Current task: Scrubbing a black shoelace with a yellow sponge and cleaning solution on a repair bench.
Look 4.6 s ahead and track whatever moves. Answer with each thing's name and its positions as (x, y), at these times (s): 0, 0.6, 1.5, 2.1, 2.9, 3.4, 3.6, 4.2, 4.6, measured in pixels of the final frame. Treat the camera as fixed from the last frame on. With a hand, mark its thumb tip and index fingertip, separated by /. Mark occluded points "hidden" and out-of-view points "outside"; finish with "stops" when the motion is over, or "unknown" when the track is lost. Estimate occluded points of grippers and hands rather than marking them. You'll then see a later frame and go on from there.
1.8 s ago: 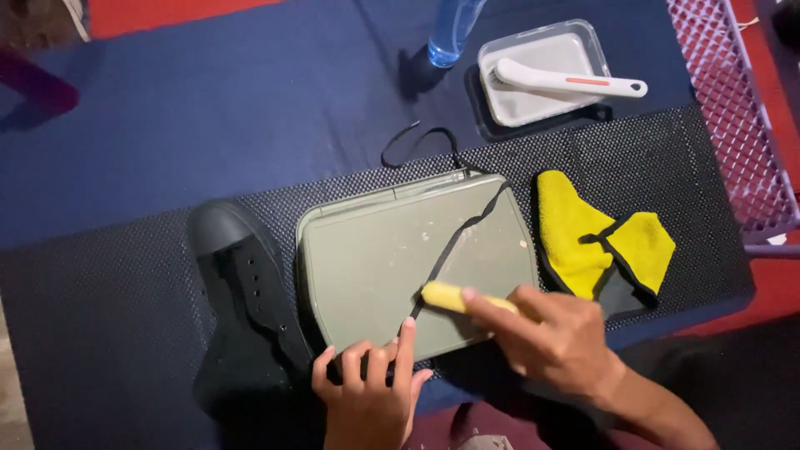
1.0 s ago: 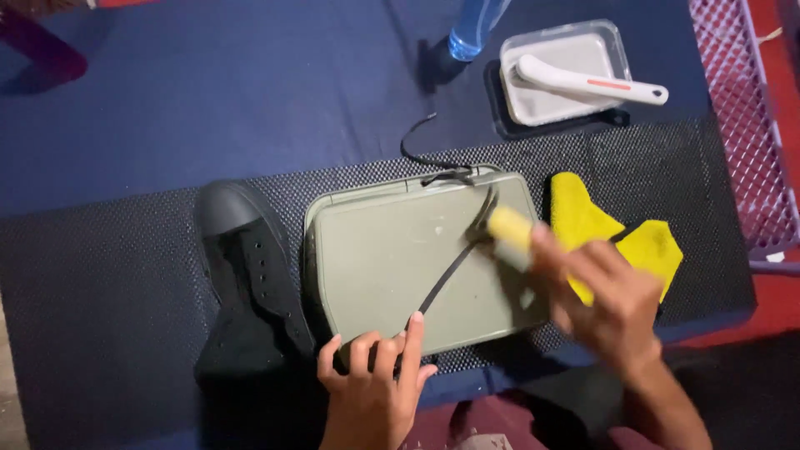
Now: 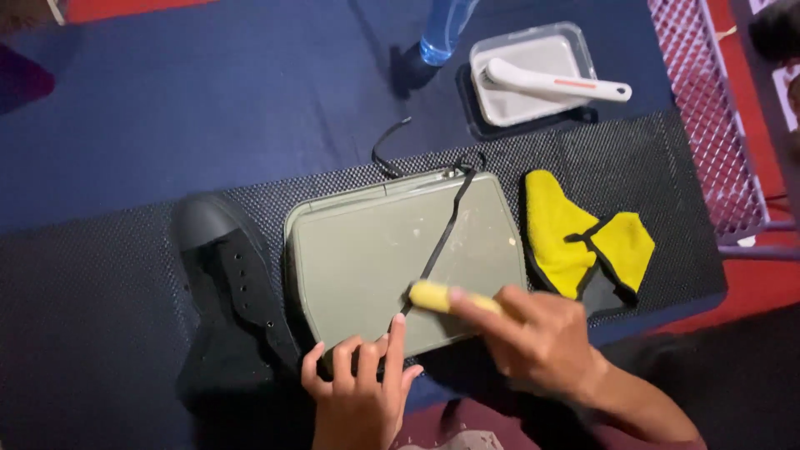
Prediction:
yellow scrubbing brush: (458, 302) (449, 310) (544, 118) (566, 111) (558, 128) (503, 226) (488, 262) (454, 315) (489, 269)
black shoelace: (448, 231) (448, 229) (453, 225) (453, 229) (456, 228) (440, 238) (440, 238) (455, 250) (445, 254)
left hand: (414, 364)/(399, 322) (412, 362)/(393, 320) (418, 383)/(400, 325) (417, 351)/(403, 325) (394, 304)/(407, 319) (369, 298)/(385, 303) (385, 319)/(400, 310) (417, 334)/(401, 309) (420, 338)/(399, 311)
right hand: (484, 314)/(454, 297) (467, 323)/(446, 305) (542, 127)/(543, 105) (561, 121)/(570, 92) (553, 143)/(563, 115) (505, 243)/(501, 211) (497, 282)/(489, 244) (486, 326)/(450, 309) (518, 289)/(491, 262)

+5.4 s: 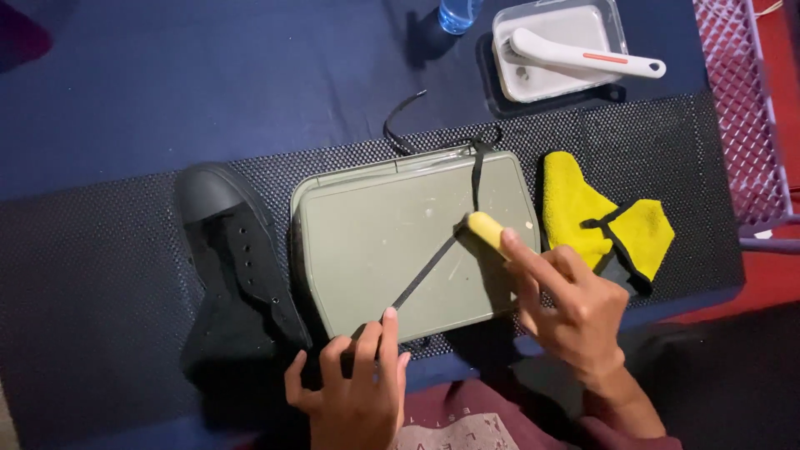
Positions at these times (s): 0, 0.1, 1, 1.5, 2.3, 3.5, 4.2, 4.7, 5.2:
yellow scrubbing brush: (502, 243) (467, 292) (435, 323) (459, 301) (473, 281) (516, 237) (565, 225) (525, 256) (450, 300)
black shoelace: (452, 238) (454, 236) (455, 235) (456, 232) (460, 233) (453, 235) (466, 222) (439, 248) (443, 234)
left hand: (397, 348)/(390, 316) (396, 346)/(385, 315) (392, 347)/(390, 327) (394, 356)/(386, 322) (388, 359)/(373, 342) (367, 363)/(359, 358) (456, 300)/(444, 257) (401, 344)/(390, 324) (418, 336)/(401, 307)
right hand: (518, 258)/(512, 236) (510, 303)/(478, 274) (474, 342)/(430, 320) (491, 309)/(453, 294) (505, 295)/(470, 276) (529, 250)/(520, 227) (558, 247)/(570, 209) (531, 274)/(536, 245) (478, 309)/(442, 294)

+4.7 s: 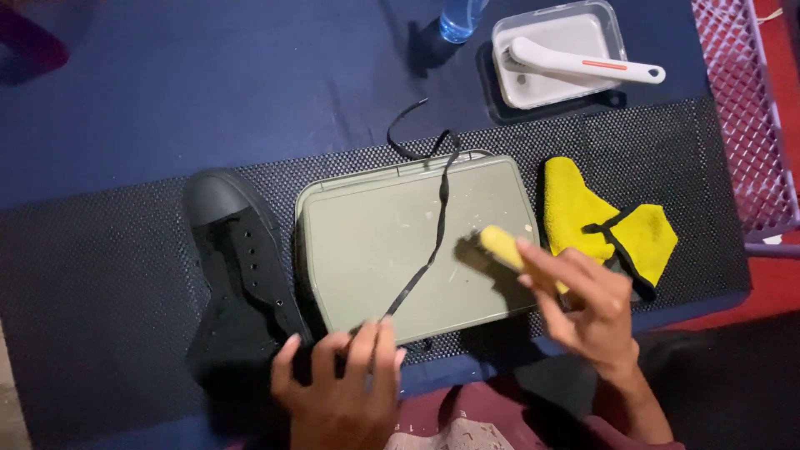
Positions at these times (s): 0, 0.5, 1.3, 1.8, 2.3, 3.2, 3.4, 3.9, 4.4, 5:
yellow scrubbing brush: (520, 257) (446, 301) (456, 289) (463, 209) (463, 223) (461, 295) (498, 249) (531, 201) (552, 98) (441, 315)
black shoelace: (435, 250) (440, 237) (447, 227) (436, 240) (439, 248) (456, 229) (448, 245) (456, 228) stops
left hand: (397, 344)/(387, 324) (416, 337)/(399, 308) (396, 338)/(403, 311) (396, 298)/(392, 301) (386, 297)/(392, 294) (408, 328)/(403, 307) (409, 334)/(406, 307) (409, 341)/(405, 307) (407, 345)/(405, 308) (404, 340)/(400, 318)
right hand: (527, 276)/(530, 247) (473, 310)/(438, 295) (490, 300)/(450, 284) (487, 222)/(456, 196) (504, 224)/(470, 212) (486, 311)/(452, 291) (521, 270)/(497, 237) (543, 215)/(532, 175) (553, 110)/(553, 82) (469, 326)/(435, 310)

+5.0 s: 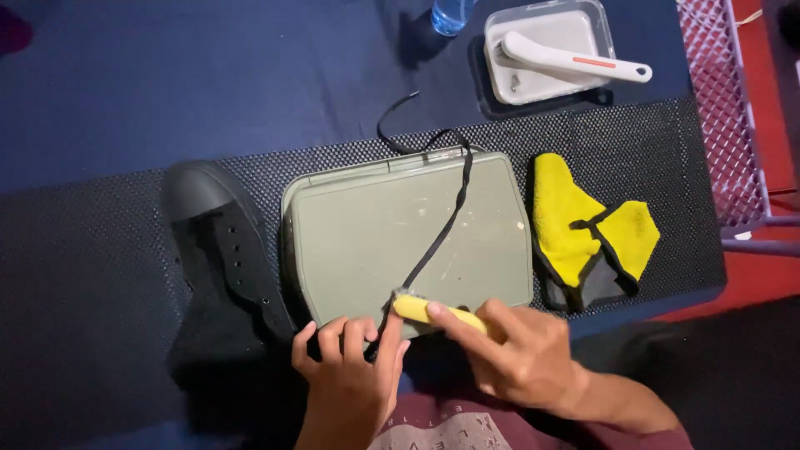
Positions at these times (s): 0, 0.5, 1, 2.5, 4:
yellow scrubbing brush: (440, 315) (452, 299) (488, 258) (434, 324) (486, 258)
black shoelace: (449, 225) (449, 227) (447, 231) (445, 235) (428, 245)
left hand: (400, 340)/(397, 318) (395, 340)/(395, 309) (395, 340)/(398, 312) (390, 346)/(388, 329) (360, 357)/(356, 345)
right hand: (468, 326)/(435, 310) (484, 317)/(450, 298) (529, 278)/(489, 254) (462, 331)/(428, 316) (502, 275)/(495, 251)

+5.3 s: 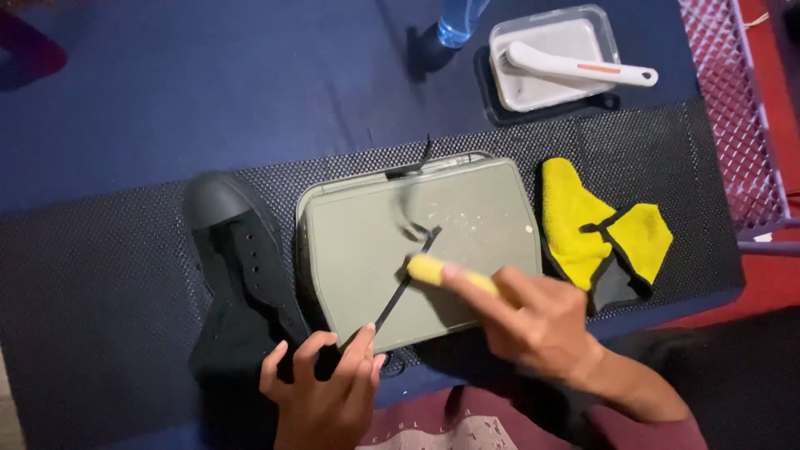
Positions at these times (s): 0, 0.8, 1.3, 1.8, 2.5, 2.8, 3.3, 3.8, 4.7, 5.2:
yellow scrubbing brush: (455, 278) (518, 161) (484, 206) (471, 204) (484, 260) (492, 250) (475, 277) (470, 283) (512, 223) (516, 226)
black shoelace: (425, 247) (437, 234) (447, 238) (442, 240) (456, 229) (442, 247) (453, 234) stops
left hand: (378, 350)/(368, 365) (403, 321)/(387, 326) (412, 279)/(404, 260) (390, 299)/(405, 285) (399, 340)/(407, 296) (408, 339)/(405, 304) (405, 344)/(400, 308) (390, 362)/(389, 320) (388, 346)/(392, 320) (389, 349)/(395, 319)
right hand: (487, 288)/(447, 275) (498, 189)/(502, 152) (503, 215)/(484, 208) (496, 203)/(481, 195) (513, 274)/(479, 258) (513, 263)/(491, 243) (510, 291)/(471, 276) (500, 297)/(466, 284) (541, 235)/(517, 215) (526, 242)/(521, 219)

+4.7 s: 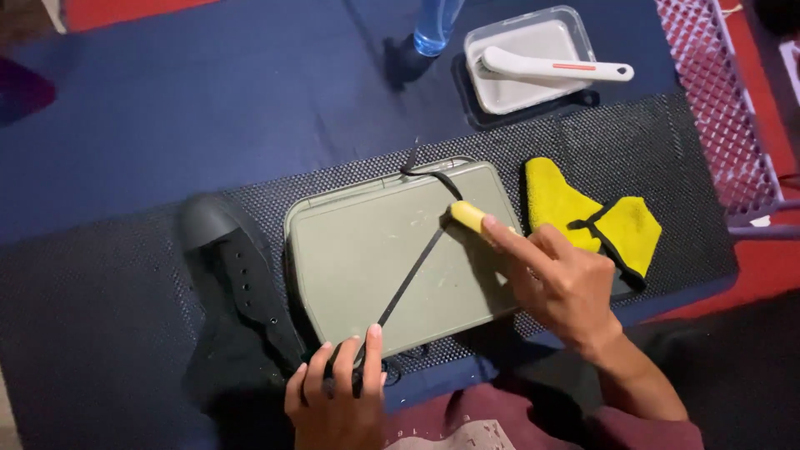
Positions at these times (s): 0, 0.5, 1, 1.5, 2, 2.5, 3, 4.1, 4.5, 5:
yellow scrubbing brush: (489, 229) (493, 232) (433, 311) (436, 311) (498, 233) (458, 240) (460, 236) (441, 232) (424, 318) (437, 307)
black shoelace: (431, 244) (434, 243) (429, 247) (431, 248) (429, 249) (417, 265) (421, 262) (419, 256) stops
left hand: (376, 357)/(377, 331) (374, 360)/(379, 330) (374, 350)/(378, 329) (376, 348)/(378, 331) (367, 356)/(379, 332) (385, 304)/(373, 290) (384, 306)/(386, 307) (387, 335)/(394, 315) (413, 363)/(395, 331) (386, 363)/(387, 382)
right hand: (518, 239)/(492, 220) (504, 247)/(495, 224) (461, 324)/(425, 313) (465, 322)/(430, 307) (511, 244)/(501, 221) (480, 236)/(458, 228) (460, 231)/(454, 221) (470, 232)/(446, 216) (450, 330)/(413, 316) (466, 327)/(434, 312)

